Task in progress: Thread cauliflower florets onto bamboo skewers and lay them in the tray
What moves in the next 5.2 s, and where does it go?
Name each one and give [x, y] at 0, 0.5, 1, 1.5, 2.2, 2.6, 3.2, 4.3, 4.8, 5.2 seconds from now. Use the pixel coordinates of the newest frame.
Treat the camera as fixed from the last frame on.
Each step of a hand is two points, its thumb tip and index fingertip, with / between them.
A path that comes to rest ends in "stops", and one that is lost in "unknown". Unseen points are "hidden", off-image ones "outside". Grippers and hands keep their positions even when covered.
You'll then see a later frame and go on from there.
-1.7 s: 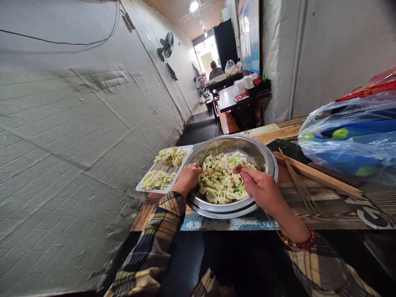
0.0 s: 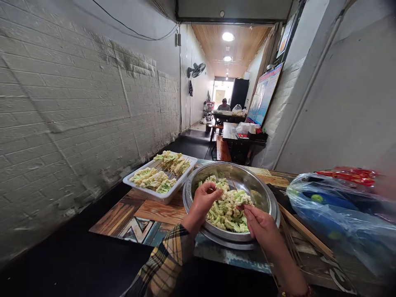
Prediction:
bamboo skewer with cauliflower: [241, 204] [236, 209] [231, 209] stops
cauliflower floret: [220, 187] [220, 186] [218, 187] [219, 188] [220, 188] [218, 189] [220, 193] [221, 194] [222, 194] [226, 196]
left hand: [223, 191]/[218, 192] [221, 186]/[218, 184] [218, 185]/[213, 184] [218, 185]/[215, 186] [218, 185]/[214, 186] [219, 187]/[216, 188] [222, 191]/[220, 193] [222, 190]/[225, 193] [222, 187]/[219, 197] [225, 189]/[221, 200]
right hand: [244, 210]/[237, 211] [240, 216]/[232, 218] [238, 216]/[230, 219] [238, 218]/[230, 215] [237, 217]/[229, 214] [238, 217]/[229, 216] [239, 218]/[230, 218] [238, 216]/[231, 217] [235, 218]/[230, 217] [238, 219]/[231, 215]

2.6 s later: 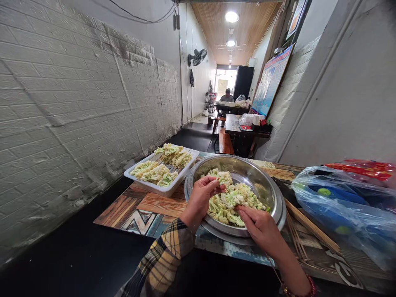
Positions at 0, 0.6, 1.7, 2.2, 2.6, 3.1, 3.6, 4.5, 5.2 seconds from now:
bamboo skewer with cauliflower: [234, 204] [236, 205] [232, 206] [232, 205] [235, 204] [236, 201] [236, 204] [254, 193] [254, 196]
cauliflower floret: [220, 183] [222, 187] [223, 188] [225, 188] [228, 190] [232, 190] [230, 194] [256, 179] [252, 180]
left hand: [221, 181]/[218, 182] [224, 185]/[222, 187] [224, 184]/[228, 188] [224, 181]/[222, 192] [228, 183]/[223, 195] [233, 184]/[224, 196] [233, 187]/[227, 200] [213, 180]/[215, 180] [219, 174]/[216, 176]
right hand: [241, 212]/[232, 211] [242, 213]/[233, 213] [241, 211]/[234, 211] [238, 213]/[232, 212] [242, 214]/[234, 209] [243, 213]/[234, 207] [242, 213]/[234, 208] [261, 207]/[251, 199] [260, 207]/[250, 200]

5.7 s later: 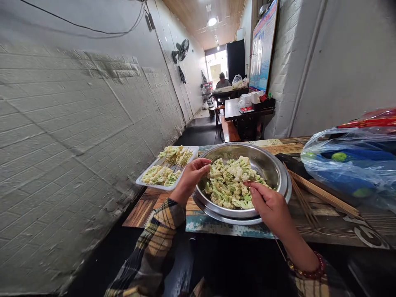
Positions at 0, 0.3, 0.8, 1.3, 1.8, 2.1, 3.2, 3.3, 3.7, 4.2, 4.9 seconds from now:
bamboo skewer with cauliflower: [245, 179] [244, 179] [244, 180] [245, 180] [236, 189] stops
cauliflower floret: [243, 164] [242, 164] [241, 164] [240, 167] [229, 177] [227, 178] [226, 179] [226, 179] [227, 178] [228, 180] [230, 180]
cauliflower floret: hidden hidden [212, 169] [221, 168] [215, 168] [215, 169] [210, 168] [210, 168] [211, 167] stops
left hand: [213, 167]/[213, 164] [215, 178]/[218, 176] [215, 172]/[215, 176] [218, 163]/[220, 169] [215, 168]/[216, 167] [213, 169]/[215, 167] [210, 170]/[210, 168] [210, 170]/[210, 167] [211, 172]/[212, 168] [210, 170]/[211, 168] [213, 172]/[214, 168]
right hand: [252, 189]/[244, 185] [252, 189]/[244, 186] [252, 189]/[244, 186] [251, 189]/[242, 188] [243, 196]/[237, 201] [241, 196]/[235, 197] [240, 198]/[234, 199] [240, 198]/[234, 198] [240, 197]/[234, 200] [241, 198]/[234, 201] [242, 198]/[237, 204]

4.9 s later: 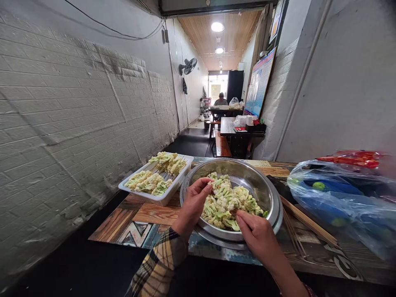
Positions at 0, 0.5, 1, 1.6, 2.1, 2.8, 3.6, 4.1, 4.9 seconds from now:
bamboo skewer with cauliflower: [233, 209] [234, 208] [232, 205] [229, 211] [229, 211] [229, 210] [231, 215] [224, 187] [163, 174]
cauliflower floret: [227, 196] [228, 197] [225, 195] [222, 202] [222, 202] [221, 202] [224, 208] [211, 185] [154, 170]
cauliflower floret: [213, 181] [216, 183] [217, 183] [215, 196] [214, 195] [213, 195] [214, 202] [205, 182] [150, 167]
left hand: [212, 186]/[213, 182] [216, 187]/[217, 185] [209, 181]/[215, 179] [216, 190]/[217, 192] [214, 189]/[212, 194] [213, 186]/[214, 191] [216, 191]/[213, 199] [163, 199]/[165, 195] [129, 202]/[130, 193]
right hand: [239, 217]/[232, 224] [239, 217]/[233, 225] [237, 217]/[231, 211] [233, 221]/[227, 218] [233, 222]/[226, 216] [233, 221]/[227, 215] [233, 228]/[231, 222] [225, 198]/[223, 193] [165, 177]/[163, 182]

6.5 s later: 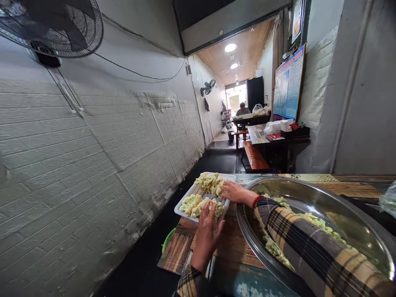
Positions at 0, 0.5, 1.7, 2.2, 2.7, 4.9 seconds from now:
bunch of bamboo skewers: hidden hidden hidden outside [341, 227] outside
left hand: [220, 220]/[218, 204] [218, 225]/[213, 215] [302, 222]/[294, 214] [306, 236]/[306, 230] [330, 261]/[326, 266] [320, 235]/[314, 239]
right hand: [223, 195]/[220, 189] [316, 211]/[296, 194] unknown

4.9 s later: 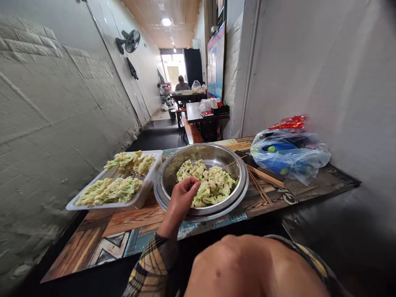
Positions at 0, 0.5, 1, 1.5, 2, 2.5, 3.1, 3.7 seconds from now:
bare bamboo skewer: [222, 169] [220, 169] [214, 173] [208, 177] [215, 174] [220, 173] [223, 189] [219, 196]
small cauliflower floret: hidden hidden hidden hidden hidden [196, 182] [183, 182] [183, 184]

